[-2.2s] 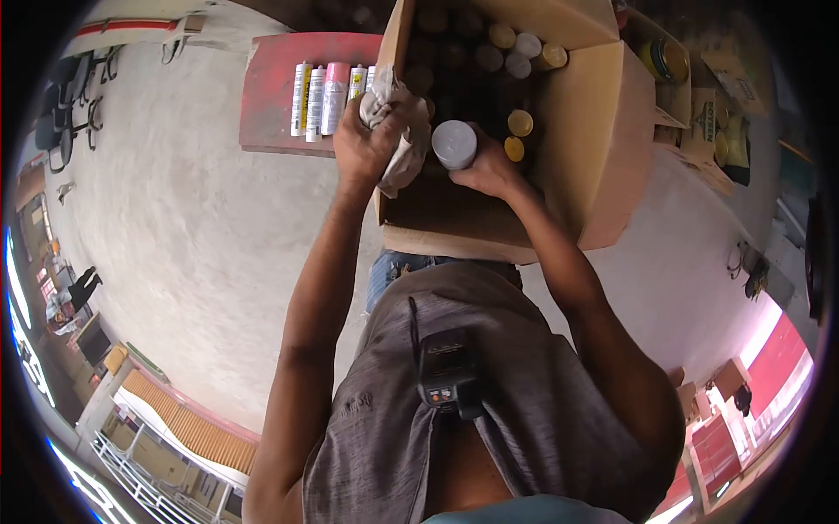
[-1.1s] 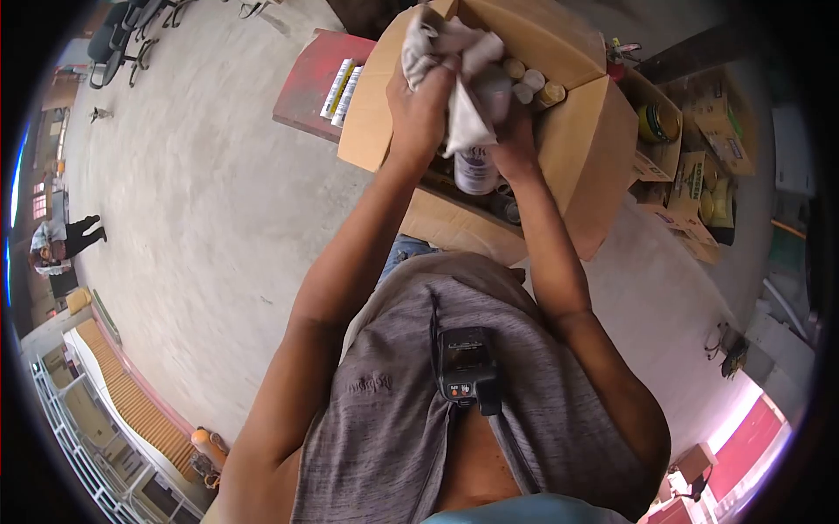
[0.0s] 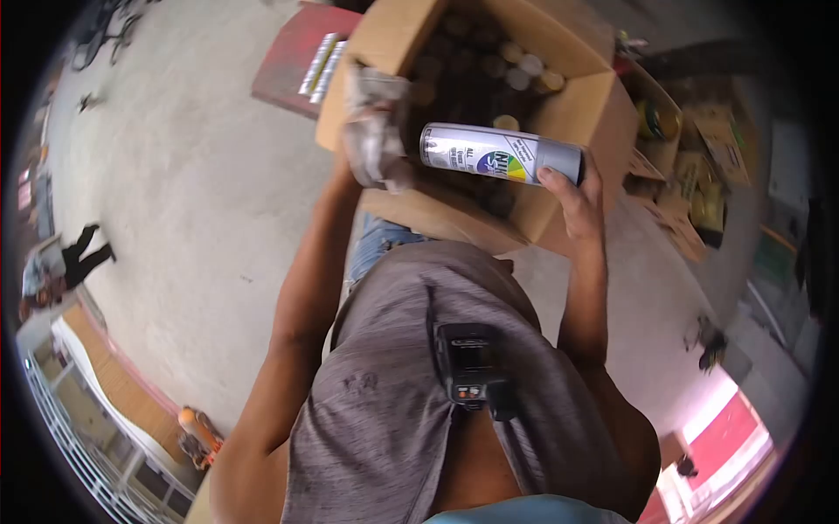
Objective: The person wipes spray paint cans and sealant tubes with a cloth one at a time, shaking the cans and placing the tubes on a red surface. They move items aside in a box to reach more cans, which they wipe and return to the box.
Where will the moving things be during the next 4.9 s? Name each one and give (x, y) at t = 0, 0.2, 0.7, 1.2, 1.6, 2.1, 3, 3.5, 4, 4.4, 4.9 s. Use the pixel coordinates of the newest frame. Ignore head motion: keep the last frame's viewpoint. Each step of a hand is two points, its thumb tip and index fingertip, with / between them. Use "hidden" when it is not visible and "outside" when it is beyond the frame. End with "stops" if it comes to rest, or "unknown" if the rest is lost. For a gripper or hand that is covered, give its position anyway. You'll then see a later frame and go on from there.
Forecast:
white wiping cloth: (376, 128) (346, 90) (397, 67) (401, 69) (403, 69) (400, 70) (405, 76) (407, 69) (416, 88) (325, 118) (280, 66)
white spray can with grey cap: (502, 155) (578, 157) (546, 89) stops
white and yellow sealant tube: hidden hidden hidden hidden hidden hidden hidden (459, 152) (458, 102) (361, 87) (295, 63)
large cardboard box: (478, 111) (478, 111) (497, 110) (502, 108) (499, 116) (491, 124) (496, 126) (499, 116) (493, 109) stops
left hand: (385, 109)/(384, 99) (356, 74)/(337, 67) (407, 78)/(379, 54) (410, 84)/(387, 57) (414, 84)/(390, 59) (415, 83)/(385, 60) (414, 91)/(391, 62) (410, 83)/(390, 60) (447, 95)/(439, 72) (349, 128)/(343, 86) (284, 81)/(274, 73)
right hand: (545, 170)/(556, 149) (586, 172)/(604, 162) (537, 100)/(559, 90) (520, 108)/(546, 108) (514, 159)/(516, 161) (519, 136)/(532, 125) (434, 134)/(440, 122) (445, 118)/(446, 105) (484, 38)/(450, 45) (375, 37)/(372, 50) (349, 59)/(372, 54)

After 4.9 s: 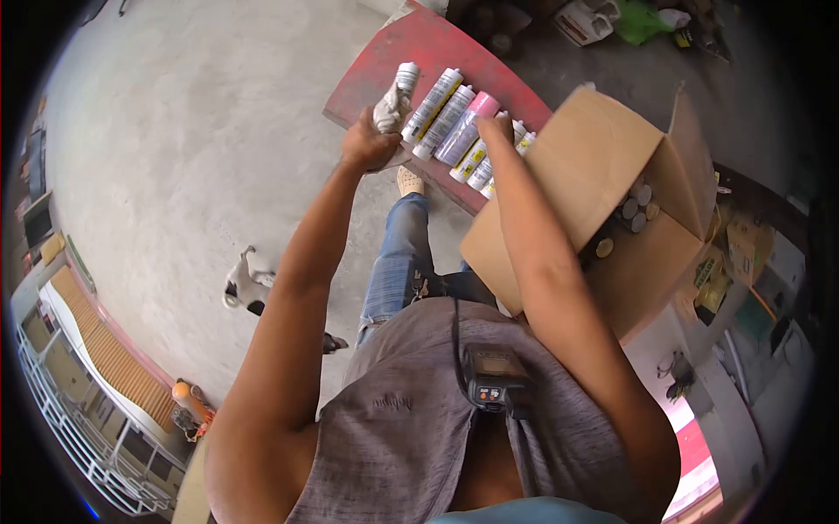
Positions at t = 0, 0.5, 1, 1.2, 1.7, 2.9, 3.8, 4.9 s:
white wiping cloth: (391, 107) (410, 103) (398, 184) (419, 183) (377, 235) (598, 221) (600, 203) (603, 198)
white and yellow sealant tube: (399, 96) (419, 93) stops
spray can with pink cap: (465, 128) (464, 129) (463, 133) (452, 147) (408, 190) (603, 229) (593, 209) (594, 209)
large cardboard box: (596, 210) (596, 210) (596, 210) (596, 210) (596, 210) (578, 243) (578, 249) (587, 259)
left hand: (399, 135)/(378, 111) (405, 122)/(401, 95) (407, 181)/(408, 188) (424, 176)/(435, 185) (413, 232)/(402, 211) (601, 243)/(592, 206) (590, 230)/(592, 191) (602, 220)/(596, 186)
right hand: (472, 119)/(494, 116) (470, 105)/(500, 98) (472, 108)/(494, 95) (461, 124)/(482, 117) (401, 185)/(424, 158) (592, 217)/(605, 220) (592, 213)/(589, 207) (598, 226)/(619, 216)

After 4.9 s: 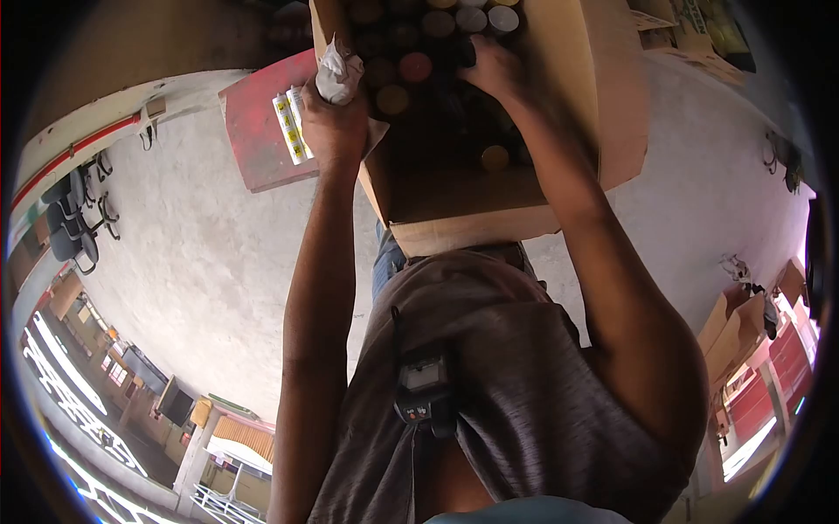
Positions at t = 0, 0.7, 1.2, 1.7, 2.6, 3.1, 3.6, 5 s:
white wiping cloth: (338, 73) (338, 77) (372, 132) (275, 159) (341, 97) (336, 55) (336, 52) (339, 84)
black and blue spray can: (464, 55) (546, 81) (417, 170) (422, 129) hidden hidden hidden hidden
capless dark spray can: hidden hidden hidden hidden hidden hidden (472, 111) (478, 137)
large cardboard box: (478, 105) (478, 105) (460, 113) (460, 113) (459, 112) (470, 109) (474, 108) (470, 115)
left hand: (357, 85)/(326, 75) (357, 89)/(328, 78) (400, 137)/(385, 120) (283, 147)/(269, 141) (366, 106)/(322, 95) (356, 68)/(318, 55) (354, 70)/(320, 54) (352, 94)/(315, 86)
right hand: (461, 68)/(472, 38) (569, 73)/(524, 34) (416, 196)/(410, 149) (420, 152)/(416, 112) (424, 132)/(429, 122) (444, 119)/(451, 110) (469, 90)/(462, 96) (471, 110)/(469, 117)

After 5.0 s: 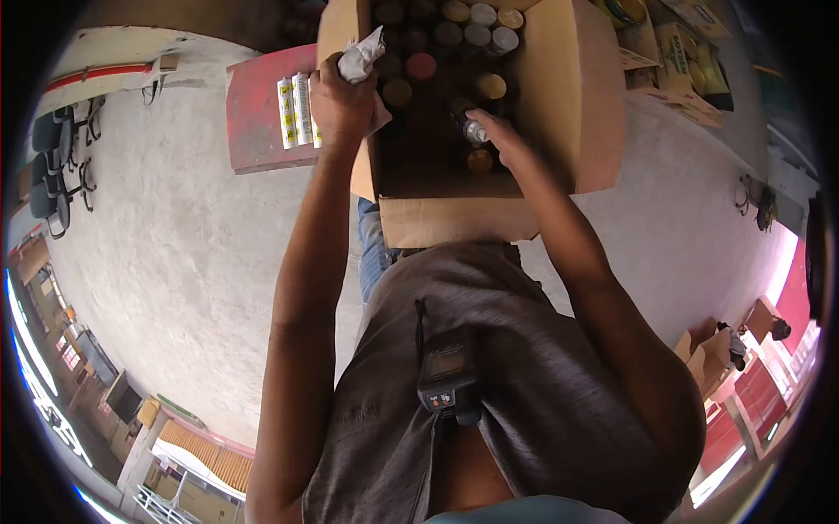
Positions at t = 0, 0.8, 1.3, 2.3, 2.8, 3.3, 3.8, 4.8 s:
capless dark spray can: (473, 128) (458, 147) (450, 157) stops
spray can with silver top: hidden hidden hidden hidden hidden (466, 57) (457, 77) (459, 82)
large cardboard box: (472, 102) (473, 93) (474, 91) (471, 74) (473, 78) (477, 82) (476, 82) (475, 76)
left hand: (370, 69)/(339, 56) (372, 53)/(344, 44) stops
right hand: (467, 109)/(463, 118) (426, 123)/(430, 120) (433, 122)/(432, 114) (400, 46)/(400, 43) (415, 38)/(415, 29) (474, 65)/(477, 36) (455, 79)/(453, 61) (433, 32)/(437, 14)

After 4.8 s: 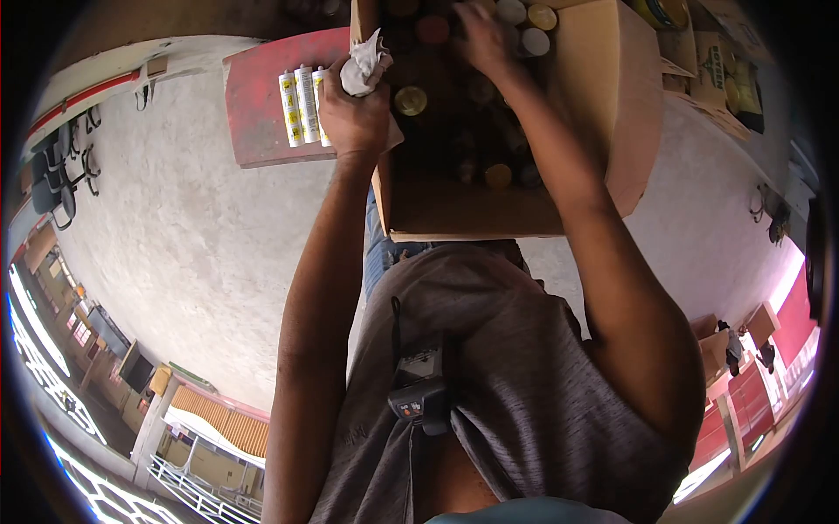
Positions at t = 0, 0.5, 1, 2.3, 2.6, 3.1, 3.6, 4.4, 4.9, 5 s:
white wiping cloth: (364, 65) (364, 59) (363, 58) (359, 62) (362, 61) (362, 64) (363, 59) (329, 73) (336, 131) (338, 122)
spray can with pink cap: (431, 30) (431, 30) hidden (439, 136) stops
black spray can with gold cap: (518, 96) (518, 96) (518, 96) (518, 96) (513, 97) (539, 94) (474, 65) (475, 40) (408, 165) (413, 147)
large cardboard box: (498, 109) (500, 122) (498, 126) (501, 126) (496, 120) (491, 122) (492, 119) (495, 112) (484, 139) (484, 139)
left hand: (380, 79)/(350, 58) (383, 68)/(353, 66) (386, 63)/(349, 61) (381, 62)/(346, 59) (383, 64)/(347, 59) (389, 66)/(352, 61) (382, 70)/(350, 61) (352, 72)/(342, 60) (359, 111)/(353, 107) (365, 106)/(350, 93)
right hand: (452, 35)/(457, 12) (473, 75)/(475, 52) (417, 37)/(424, 26) (442, 138)/(448, 115) (503, 106)/(518, 77) (556, 100)/(573, 71) (469, 77)/(487, 43) (446, 68)/(459, 3) (438, 176)/(428, 123) (445, 167)/(440, 113)

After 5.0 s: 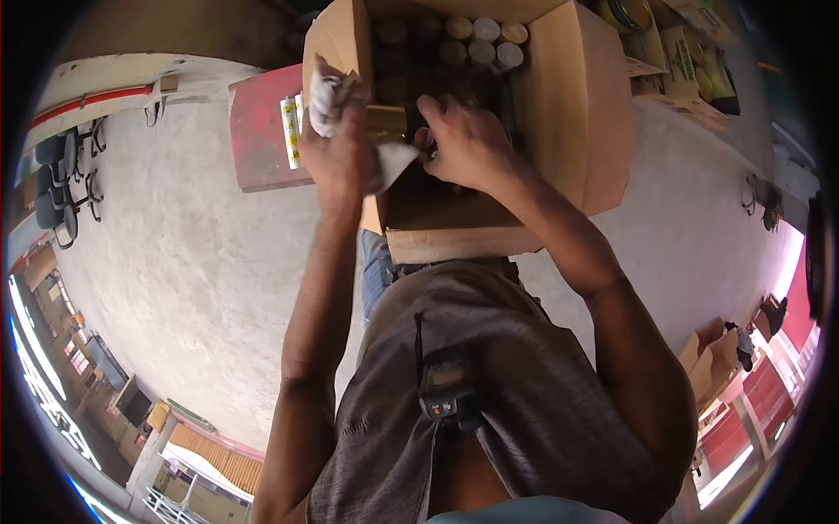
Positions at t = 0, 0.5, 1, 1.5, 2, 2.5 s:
white wiping cloth: (338, 105) (371, 67) (366, 64) stops
black spray can with gold cap: (404, 130) (433, 59) (422, 52) stops
large cardboard box: (468, 124) (478, 115) (482, 112) (483, 128) (480, 126) (479, 122)
left hand: (361, 88)/(349, 84) (381, 77)/(351, 62) (374, 72)/(351, 60) (373, 74)/(346, 63) (380, 65)/(342, 63) (383, 64)/(345, 62)
right hand: (435, 157)/(426, 107) (420, 84)/(444, 56) (427, 54)/(436, 49) (504, 144)/(507, 132) (497, 146)/(498, 129) (493, 150)/(492, 136)

